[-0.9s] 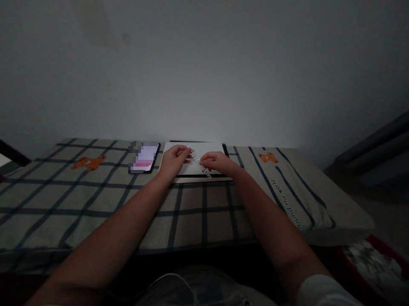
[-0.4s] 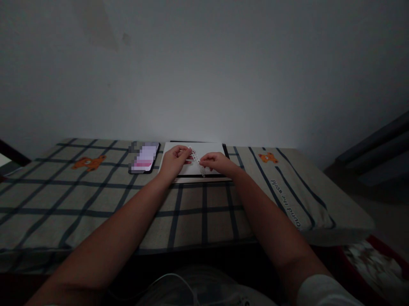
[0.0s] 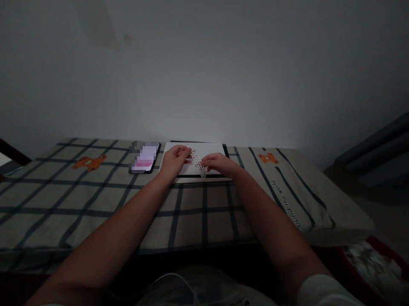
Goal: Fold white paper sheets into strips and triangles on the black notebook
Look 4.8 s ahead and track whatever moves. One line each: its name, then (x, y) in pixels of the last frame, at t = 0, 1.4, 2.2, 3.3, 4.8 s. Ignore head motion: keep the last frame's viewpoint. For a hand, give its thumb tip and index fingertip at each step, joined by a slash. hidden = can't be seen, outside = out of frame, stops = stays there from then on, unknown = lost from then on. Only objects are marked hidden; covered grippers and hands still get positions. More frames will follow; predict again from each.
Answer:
left hand: (192, 149)/(190, 152) (190, 148)/(188, 150) (197, 153)/(195, 152) (194, 152)/(191, 156) (198, 156)/(195, 159)
right hand: (201, 164)/(200, 166) (199, 166)/(199, 166) (199, 162)/(199, 164) (198, 168)/(199, 168) (205, 149)/(201, 158)

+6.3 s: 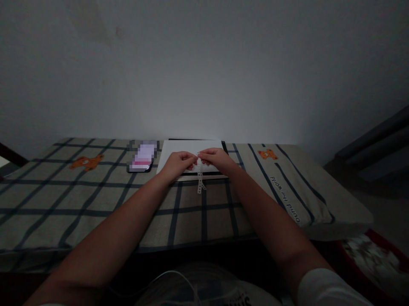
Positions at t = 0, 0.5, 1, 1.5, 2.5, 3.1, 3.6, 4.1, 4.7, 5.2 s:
narrow folded paper strip with printed pattern: (200, 173) (203, 162) (204, 162) (205, 161) (206, 160) (202, 160) (195, 157) (194, 158) (198, 158) (203, 158)
left hand: (199, 158)/(197, 161) (205, 168)/(202, 171) (205, 172)/(203, 172) (204, 172)/(202, 171) (204, 170)/(202, 170) (203, 162)/(203, 165) (196, 153)/(196, 154) (195, 151)/(194, 152) (199, 157)/(199, 159) (203, 162)/(202, 162)
right hand: (199, 157)/(197, 157) (205, 145)/(206, 147) (206, 144)/(206, 146) (208, 143)/(209, 144) (210, 142)/(211, 142) (207, 143)/(207, 143) (198, 156)/(196, 155) (196, 162)/(194, 160) (207, 143)/(206, 143) (212, 140)/(211, 142)

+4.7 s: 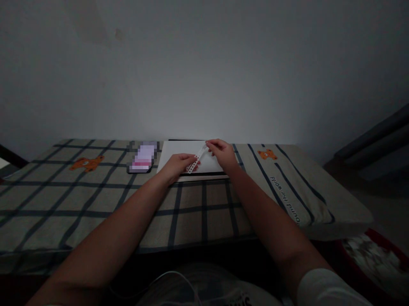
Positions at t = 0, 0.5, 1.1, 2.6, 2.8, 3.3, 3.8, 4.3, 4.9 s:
left hand: (199, 158)/(199, 159) (202, 162)/(202, 162) (202, 166)/(201, 168) (191, 151)/(192, 154) (190, 150)/(190, 153) (192, 151)/(191, 153) (191, 150)/(188, 150) stops
right hand: (207, 144)/(206, 144) (212, 141)/(211, 142) (210, 141)/(210, 142) (197, 159)/(196, 159) (196, 162)/(194, 162) (197, 162)/(195, 162) (196, 162)/(194, 155) (196, 163)/(196, 160) (196, 161)/(196, 162)

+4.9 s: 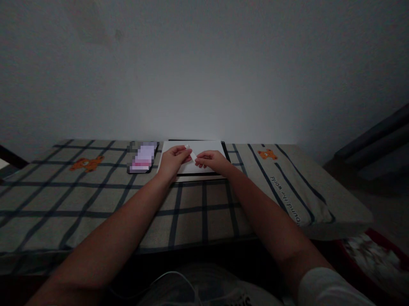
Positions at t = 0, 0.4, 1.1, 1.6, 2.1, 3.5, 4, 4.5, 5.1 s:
left hand: (192, 150)/(188, 149) (190, 148)/(188, 150) (188, 148)/(186, 149) (187, 147)/(185, 148) (188, 148)/(187, 150) (198, 155)/(196, 157) (197, 158)/(196, 158) (197, 155)/(196, 157) (200, 159)/(197, 159)
right hand: (196, 161)/(196, 163) (197, 162)/(197, 164) (195, 166)/(193, 156) (196, 163)/(193, 154) (195, 163)/(194, 157) stops

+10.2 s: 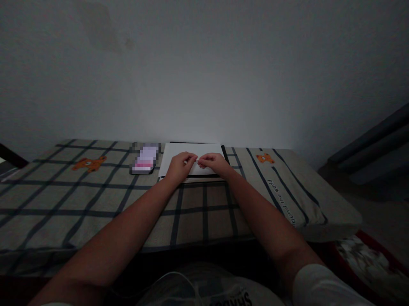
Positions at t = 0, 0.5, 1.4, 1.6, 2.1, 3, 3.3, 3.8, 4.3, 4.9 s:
narrow folded paper strip with printed pattern: (197, 160) (229, 148) (232, 153) (232, 153) (232, 153) hidden hidden hidden hidden hidden
white paper sheet: (193, 156) (193, 156) (193, 157) (193, 158) (194, 155) (196, 153) (198, 149) (203, 161) (201, 169) (204, 173)
left hand: (197, 158)/(198, 160) (201, 165)/(202, 167) (202, 174)/(202, 169) (202, 173)/(202, 170) (200, 167)/(199, 168) (189, 155)/(189, 142) (192, 153)/(174, 131) (195, 153)/(179, 134) (188, 149)/(177, 137) (191, 149)/(187, 145)
right hand: (198, 162)/(199, 162) (230, 149)/(230, 152) (205, 173)/(203, 167) (208, 175)/(204, 168) (209, 166)/(208, 167) (221, 149)/(220, 148) (222, 145)/(220, 145) (214, 151)/(212, 151) (214, 152)/(213, 144) (212, 155)/(213, 158)

